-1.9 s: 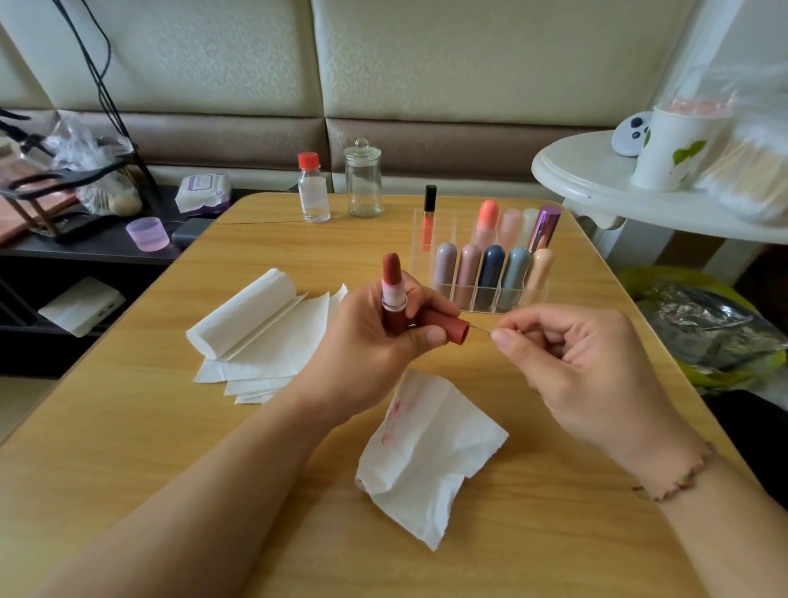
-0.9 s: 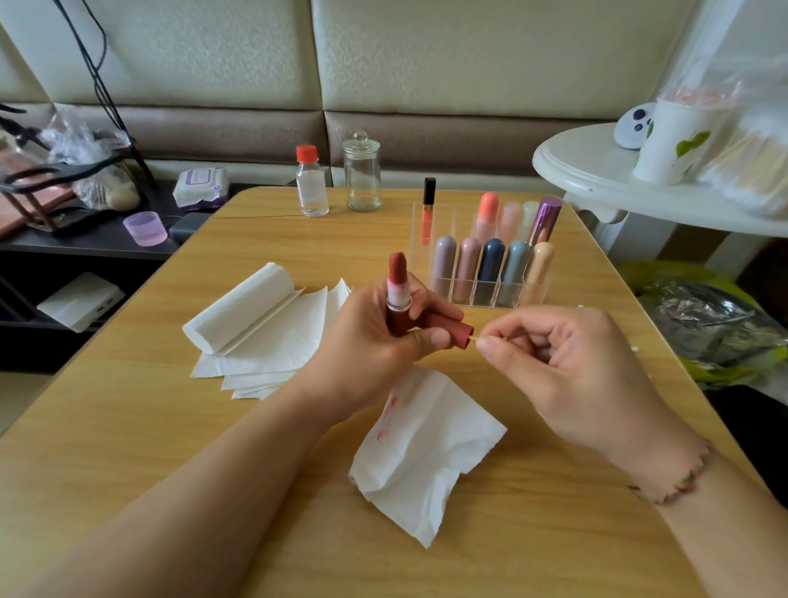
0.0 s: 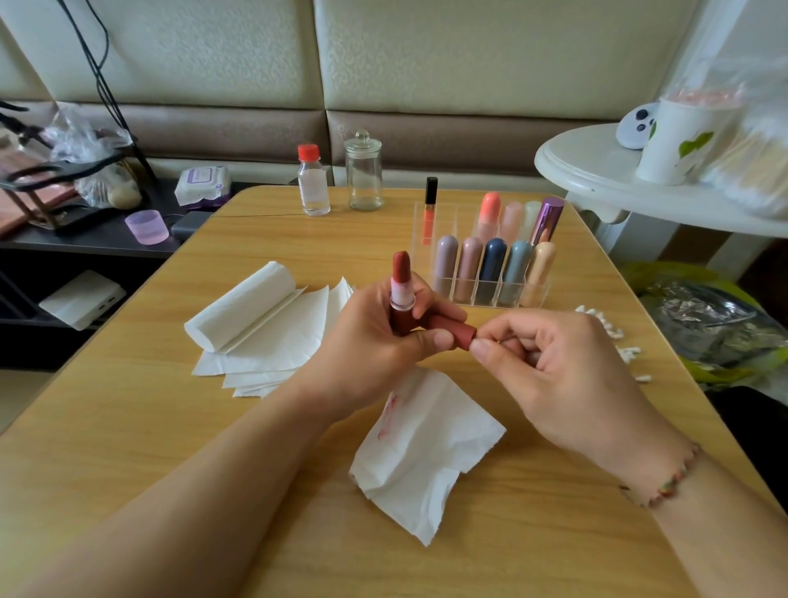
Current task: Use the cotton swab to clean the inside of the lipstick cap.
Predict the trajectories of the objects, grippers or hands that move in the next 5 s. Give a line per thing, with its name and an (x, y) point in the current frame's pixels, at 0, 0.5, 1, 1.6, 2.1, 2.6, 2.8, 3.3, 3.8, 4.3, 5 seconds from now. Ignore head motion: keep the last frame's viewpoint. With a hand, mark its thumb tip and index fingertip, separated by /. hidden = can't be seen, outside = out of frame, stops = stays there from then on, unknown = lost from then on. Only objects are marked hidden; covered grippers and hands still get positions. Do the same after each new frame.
red lipstick tube: (403, 295) (394, 289) (395, 292) (398, 295) (384, 288) (384, 287) (381, 285) (383, 286) (396, 297) (401, 299) (395, 298)
red lipstick cap: (453, 329) (449, 323) (447, 320) (451, 327) (438, 318) (436, 318) (435, 316) (435, 317) (446, 328) (452, 329) (445, 327)
wooden cotton swab: (477, 335) (474, 330) (476, 327) (477, 335) (469, 340) (480, 322) (471, 340) (471, 342) (476, 337) (477, 343) (474, 351)
left hand: (449, 335)/(420, 320) (450, 328)/(434, 314) (446, 327)/(437, 315) (450, 336)/(416, 321) (430, 327)/(408, 315) (428, 325)/(401, 313) (430, 322)/(412, 310) (427, 319)/(397, 311) (441, 328)/(408, 322) (447, 334)/(414, 324) (436, 332)/(414, 322)
right hand: (472, 343)/(476, 359) (476, 334)/(481, 345) (485, 328)/(486, 348) (483, 337)/(482, 358) (483, 344)/(479, 362) (503, 327)/(499, 347) (485, 346)/(485, 372) (485, 348)/(487, 376) (488, 338)/(486, 362) (477, 343)/(479, 366) (481, 353)/(486, 379)

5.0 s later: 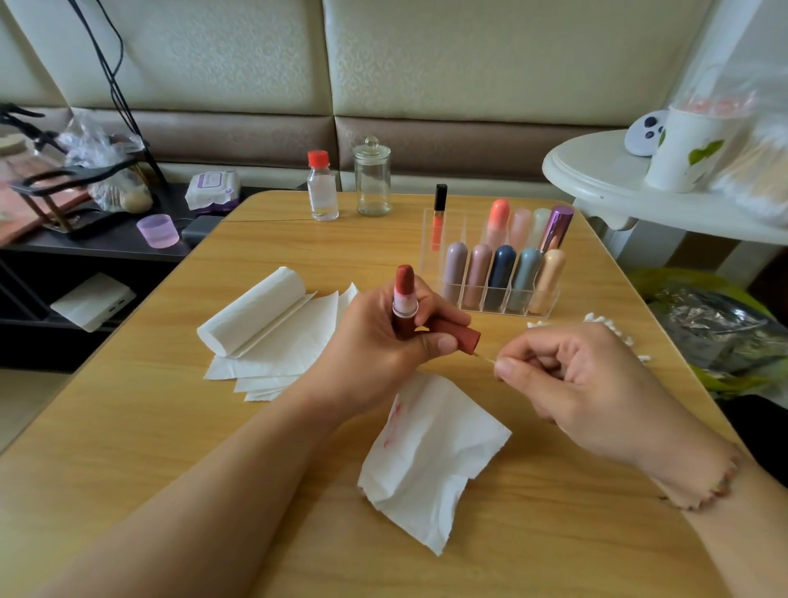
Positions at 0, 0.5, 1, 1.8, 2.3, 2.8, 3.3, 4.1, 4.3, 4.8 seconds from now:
red lipstick tube: (405, 305) (391, 295) (390, 292) (386, 282) (405, 298) (406, 296) (396, 293) (399, 298) (389, 291) (383, 288)
red lipstick cap: (456, 334) (448, 323) (448, 323) (448, 318) (463, 339) (465, 338) (453, 331) (452, 330) (445, 324) (431, 314)
wooden cotton swab: (484, 359) (486, 347) (498, 326) (508, 312) (489, 354) (489, 351) (488, 353) (498, 336) (487, 352) (493, 339)
left hand: (446, 338)/(425, 329) (440, 325)/(410, 322) (438, 324)/(413, 314) (438, 326)/(416, 309) (462, 347)/(423, 325) (463, 346)/(423, 326) (447, 336)/(412, 320) (445, 335)/(414, 325) (440, 328)/(407, 317) (422, 317)/(402, 317)
right hand: (491, 360)/(496, 387) (514, 359)/(504, 381) (524, 328)/(521, 356) (537, 331)/(525, 356) (496, 358)/(499, 385) (496, 357)/(493, 380) (507, 359)/(502, 386) (517, 336)/(520, 366) (508, 364)/(507, 387) (514, 343)/(511, 366)

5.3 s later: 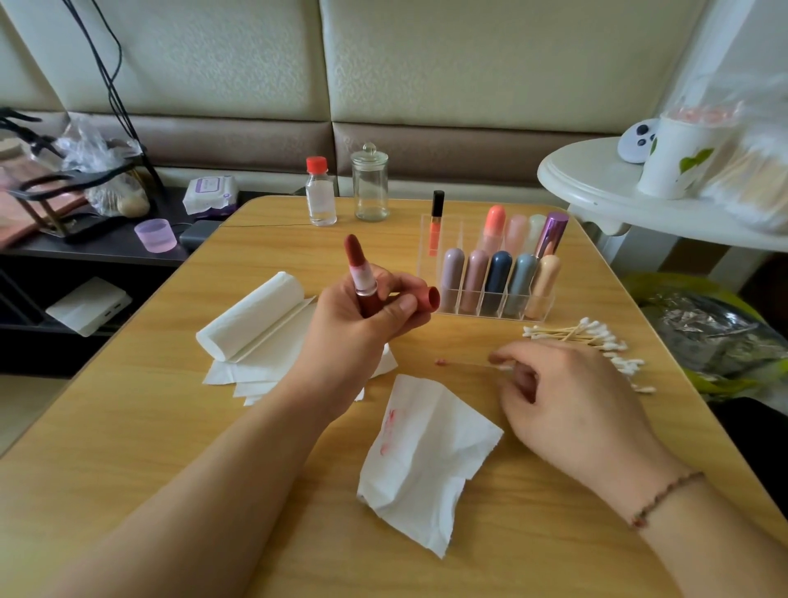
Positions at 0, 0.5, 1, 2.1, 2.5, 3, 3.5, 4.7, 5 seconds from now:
red lipstick tube: (363, 279) (353, 273) (350, 291) (355, 292) (355, 287) (363, 301) (370, 301) (382, 307) (383, 304)
red lipstick cap: (422, 298) (419, 286) (394, 274) (394, 278) (408, 279) (408, 278) (415, 287) (421, 292) (425, 293)
stained white tissue: (425, 457) (464, 367) (448, 362) (486, 329) (460, 373) (443, 381) (450, 379) (458, 371) (498, 350)
left hand: (414, 303)/(420, 307) (405, 292)/(385, 294) (377, 274)/(384, 284) (376, 273)/(388, 283) (393, 275)/(407, 283) (391, 280)/(398, 290) (400, 289)/(403, 301) (401, 301)/(406, 309) (414, 294)/(417, 307)
right hand: (496, 375)/(483, 360) (490, 340)/(486, 344) (469, 355)/(461, 298) (486, 337)/(461, 354) (492, 357)/(435, 364) (435, 368)/(438, 354) (450, 393)/(426, 385) (426, 381)/(440, 362) (469, 345)/(458, 339)

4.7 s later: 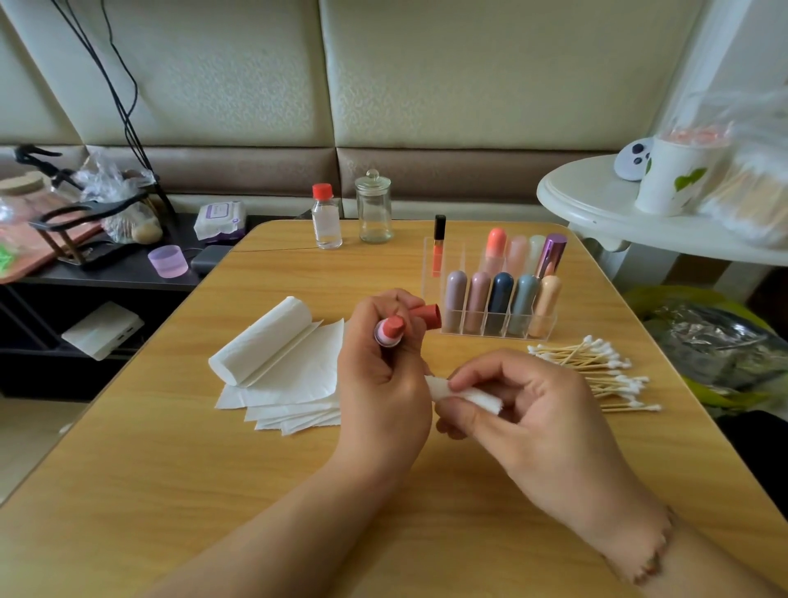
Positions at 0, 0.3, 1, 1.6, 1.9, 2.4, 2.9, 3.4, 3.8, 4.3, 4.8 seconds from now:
red lipstick tube: (388, 333) (388, 330) (422, 344) (419, 339) (418, 332) (420, 334) (422, 339) (416, 330) (424, 340) (397, 320) (356, 305)
red lipstick cap: (425, 317) (429, 318) (475, 350) (476, 348) (481, 361) (484, 360) (472, 359) (478, 361) (476, 365) (466, 350) (425, 308)
stained white tissue: (463, 396) (503, 373) (525, 361) (509, 353) (499, 363) (514, 362) (511, 363) (506, 364) (510, 373) (508, 351) (461, 429)
left hand: (406, 326)/(411, 335) (418, 319)/(422, 333) (459, 342)/(463, 346) (464, 347)/(449, 351) (471, 343)/(446, 354) (472, 353)/(445, 356) (469, 367)/(450, 352) (468, 353)/(443, 355) (477, 366)/(453, 359) (463, 331)/(424, 345) (419, 318)/(389, 316)
right hand: (431, 405)/(445, 387) (473, 369)/(462, 364) (496, 366)/(508, 349) (512, 351)/(511, 355) (516, 362)/(502, 362) (496, 375)/(510, 366) (515, 351)/(504, 362) (510, 370)/(523, 348) (497, 375)/(510, 373) (519, 356)/(524, 358) (473, 447)/(489, 432)

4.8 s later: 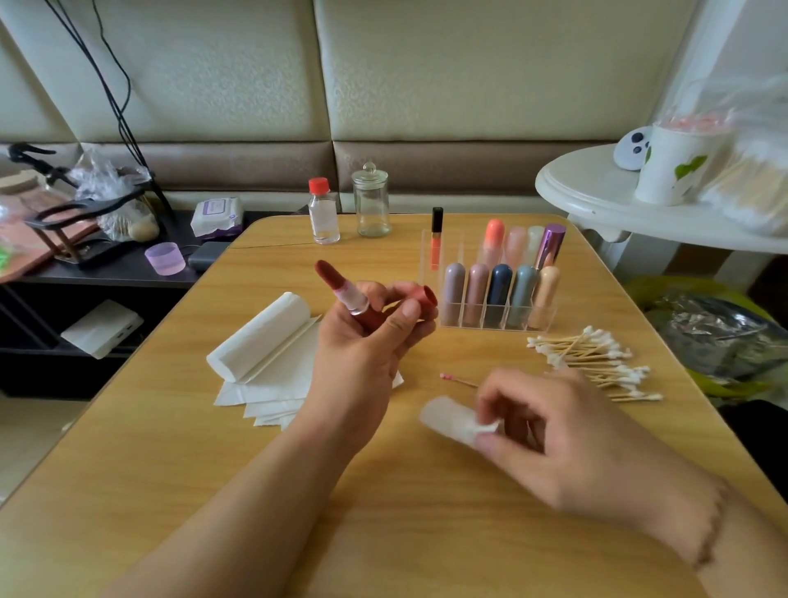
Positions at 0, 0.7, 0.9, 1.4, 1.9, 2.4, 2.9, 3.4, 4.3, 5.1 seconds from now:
red lipstick tube: (352, 298) (396, 308) (419, 320) (440, 310) (448, 317) (465, 335) (438, 312) (454, 320) (462, 347) (458, 340)
red lipstick cap: (422, 301) (470, 335) (490, 354) (492, 389) (527, 370) (535, 404) (517, 388) (553, 339) (514, 338) (514, 334)
left hand: (417, 311)/(386, 309) (460, 341)/(430, 335) (483, 351)/(464, 351) (434, 307)/(492, 324) (458, 315)/(496, 299) (475, 321)/(503, 312) (444, 309)/(476, 306) (450, 311)/(472, 343) (479, 351)/(470, 319) (485, 346)/(474, 311)
right hand: (472, 439)/(488, 424) (478, 367)/(479, 319) (483, 363)/(467, 333) (486, 363)/(454, 379) (472, 362)/(454, 351) (511, 344)/(521, 377) (463, 376)/(481, 336) (517, 334)/(507, 327) (496, 347)/(492, 330) (489, 354)/(487, 327)

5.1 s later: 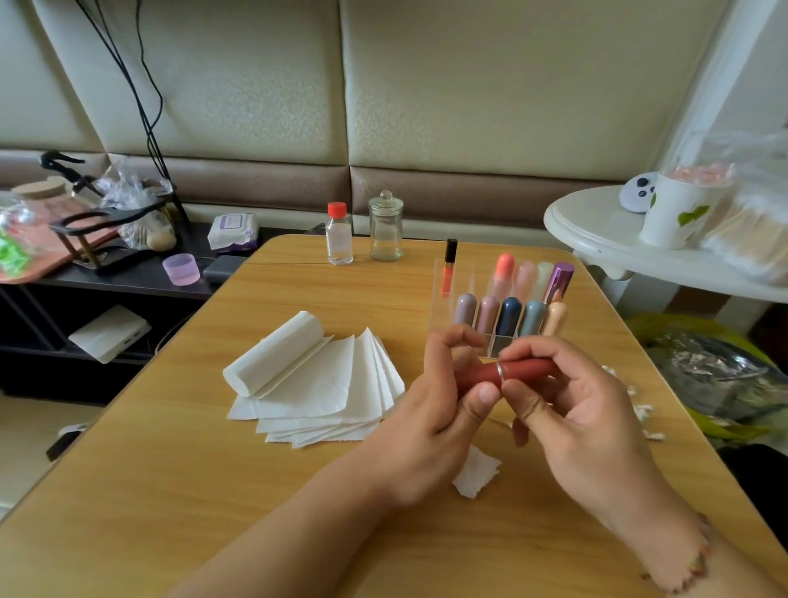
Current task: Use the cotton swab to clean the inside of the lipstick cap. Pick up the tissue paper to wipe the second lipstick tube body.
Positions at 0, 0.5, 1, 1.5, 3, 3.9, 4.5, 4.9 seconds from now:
red lipstick tube: (480, 375) (437, 310) (437, 332) stops
red lipstick cap: (528, 370) (452, 286) (442, 306) stops
stained white tissue: (475, 471) (475, 471) (475, 471) (475, 471) (475, 471) (500, 349) (475, 349) (501, 349)
lavender lipstick tube: hidden hidden hidden (438, 332) (430, 325) (460, 327) (463, 325) (489, 348)
lavender lipstick cap: (465, 308) (465, 308) (461, 306) (456, 298) (485, 380) hidden hidden hidden
left hand: (498, 379)/(488, 344) (380, 309)/(374, 286) (386, 307)/(388, 289) (465, 332)/(461, 311) (450, 342)/(452, 316) (474, 355)/(474, 334) (470, 354)/(461, 334) (478, 362)/(486, 343)
right hand: (501, 387)/(500, 360) (435, 297)/(433, 288) (443, 319)/(459, 295) (447, 314)/(450, 292) (478, 382)/(474, 361) (508, 318)/(485, 325) (469, 348)/(460, 341) (512, 326)/(461, 341)

